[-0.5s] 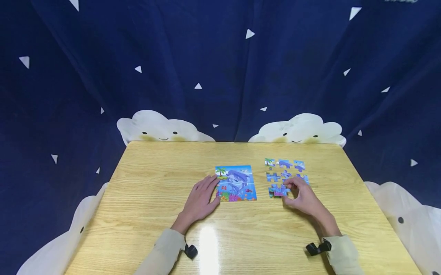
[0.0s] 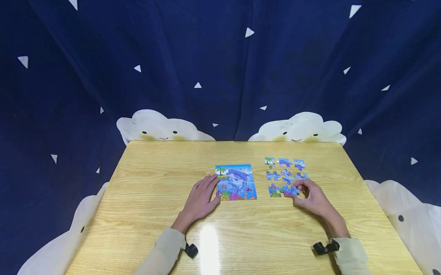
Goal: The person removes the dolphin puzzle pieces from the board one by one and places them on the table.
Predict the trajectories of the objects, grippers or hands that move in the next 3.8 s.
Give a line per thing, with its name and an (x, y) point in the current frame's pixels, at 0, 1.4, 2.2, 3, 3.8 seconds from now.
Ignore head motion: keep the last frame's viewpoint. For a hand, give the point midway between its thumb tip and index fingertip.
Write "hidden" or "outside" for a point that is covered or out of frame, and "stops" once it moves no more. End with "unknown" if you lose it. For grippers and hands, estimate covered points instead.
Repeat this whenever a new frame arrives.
blue corner puzzle piece with red fish: (250, 192) (250, 192) (250, 192) (246, 193) (242, 201)
right hand: (295, 193) (293, 190) (251, 190) (246, 192) (246, 202)

